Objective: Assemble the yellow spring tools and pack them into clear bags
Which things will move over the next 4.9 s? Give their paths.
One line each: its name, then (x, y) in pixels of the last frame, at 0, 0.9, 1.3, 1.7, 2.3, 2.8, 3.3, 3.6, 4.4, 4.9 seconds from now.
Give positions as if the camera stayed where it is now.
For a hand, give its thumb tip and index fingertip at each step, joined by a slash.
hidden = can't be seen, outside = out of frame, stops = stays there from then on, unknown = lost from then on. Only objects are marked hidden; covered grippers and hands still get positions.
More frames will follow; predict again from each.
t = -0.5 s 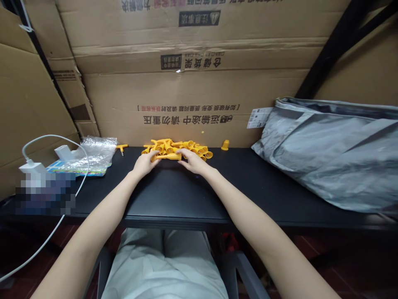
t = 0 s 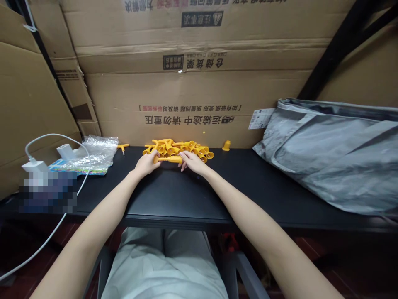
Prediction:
yellow spring tool: (169, 159) (169, 156) (169, 157) (169, 158) (169, 158) (169, 158) (169, 159) (169, 159) (181, 133) (176, 140)
right hand: (178, 153)/(177, 157) (180, 160)/(179, 152) (178, 158)/(179, 156) (178, 156)/(179, 158) (178, 152)/(183, 162) (179, 152)/(179, 160) (178, 156)/(176, 158) (178, 154)/(177, 158) (182, 138)/(185, 133) (175, 145)/(174, 136)

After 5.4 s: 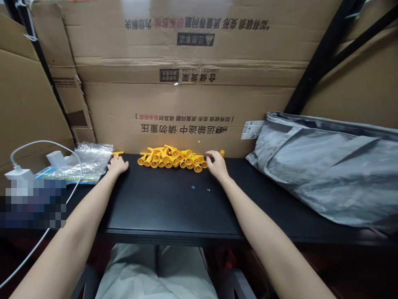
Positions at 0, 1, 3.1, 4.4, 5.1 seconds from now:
yellow T-handle with spring: (118, 154) (130, 164) (141, 171) (151, 164) (155, 168)
yellow cone cap: (222, 154) (221, 155) hidden (174, 166) (171, 168)
left hand: (127, 161)/(122, 158) (126, 164)/(130, 159) (133, 170)/(138, 167) (146, 166)/(149, 161) (154, 170)/(156, 164)
right hand: (208, 157)/(203, 153) (218, 159)/(214, 156) unknown

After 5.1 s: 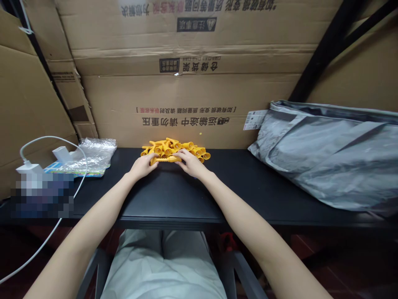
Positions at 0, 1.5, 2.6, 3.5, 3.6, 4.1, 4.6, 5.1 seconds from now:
right hand: (176, 161)/(170, 156) (177, 151)/(180, 162) (175, 157)/(174, 154) (175, 155)/(175, 157) (175, 157)/(175, 153) (175, 153)/(179, 160) (174, 159)/(177, 157) (174, 159)/(175, 155)

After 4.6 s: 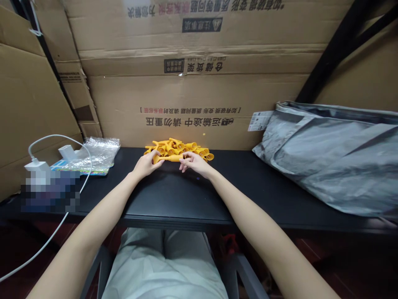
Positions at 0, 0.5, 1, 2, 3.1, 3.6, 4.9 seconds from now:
yellow T-handle with spring: (160, 159) (160, 158) (161, 158) (180, 130) (176, 139) (176, 139) hidden
yellow cone cap: (176, 158) (176, 158) (176, 158) (190, 135) hidden hidden hidden
left hand: (163, 161)/(160, 157) (162, 161)/(160, 157) (163, 161)/(160, 157) (161, 159)/(159, 148) (148, 154)/(147, 150) (151, 145)/(153, 148) (162, 151)/(162, 151)
right hand: (177, 160)/(181, 158) (177, 160)/(179, 155) (177, 158)/(180, 159) (185, 138)/(189, 130) (202, 148)/(199, 144) (205, 149)/(200, 149) (214, 151)/(209, 148)

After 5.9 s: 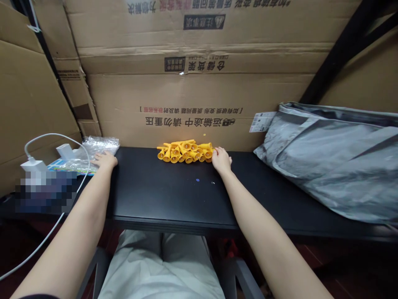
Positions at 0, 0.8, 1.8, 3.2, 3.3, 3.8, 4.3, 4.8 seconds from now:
pile of yellow spring tools: (185, 152) (185, 152) (194, 152) (198, 152) stops
clear bag with blue header: (101, 149) (140, 138) (135, 156) (128, 156) (129, 156) (131, 155) (133, 153) (138, 155)
yellow spring tool: hidden hidden hidden (166, 151) (166, 151) (160, 151) (158, 157) (158, 162)
left hand: (115, 157)/(108, 149) (143, 147)/(151, 139) (136, 166)/(141, 164) (147, 160)/(141, 161) (149, 163)/(142, 163) (144, 163)/(144, 165) (143, 157)/(142, 159) (152, 163)/(152, 165)
right hand: (215, 151)/(212, 148) (214, 151)/(212, 148) (180, 155)/(174, 152) (161, 159)/(163, 155) (161, 158)/(163, 155) (164, 157)/(162, 150) (165, 161)/(161, 155) (160, 166)/(156, 159)

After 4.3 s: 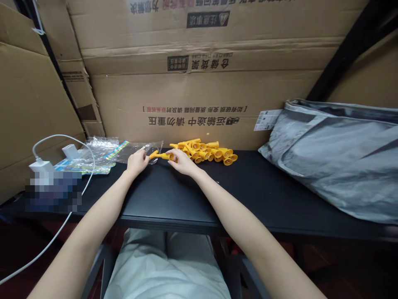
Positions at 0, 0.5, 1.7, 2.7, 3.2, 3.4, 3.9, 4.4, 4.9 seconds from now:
clear bag with blue header: (137, 153) (142, 155) (148, 161) (154, 162) (159, 163) (159, 163) (156, 162) (148, 164) (147, 163)
yellow spring tool: (162, 156) (161, 161) (151, 165) (155, 163) (152, 162) (149, 163) (145, 165) (139, 167) (139, 167)
left hand: (147, 156)/(146, 159) (156, 163)/(156, 165) (125, 157)/(128, 153) (139, 158)/(140, 152) (140, 158)/(140, 152) (141, 158)/(141, 153) (143, 157)/(140, 157) (130, 155)/(124, 147) (137, 156)/(133, 149)
right hand: (169, 161)/(165, 155) (164, 166)/(160, 159) (160, 168)/(159, 164) (162, 169)/(161, 164) (162, 168)/(159, 161) (159, 169)/(157, 162) (159, 171)/(156, 161) (176, 153)/(172, 150) (172, 159)/(173, 155)

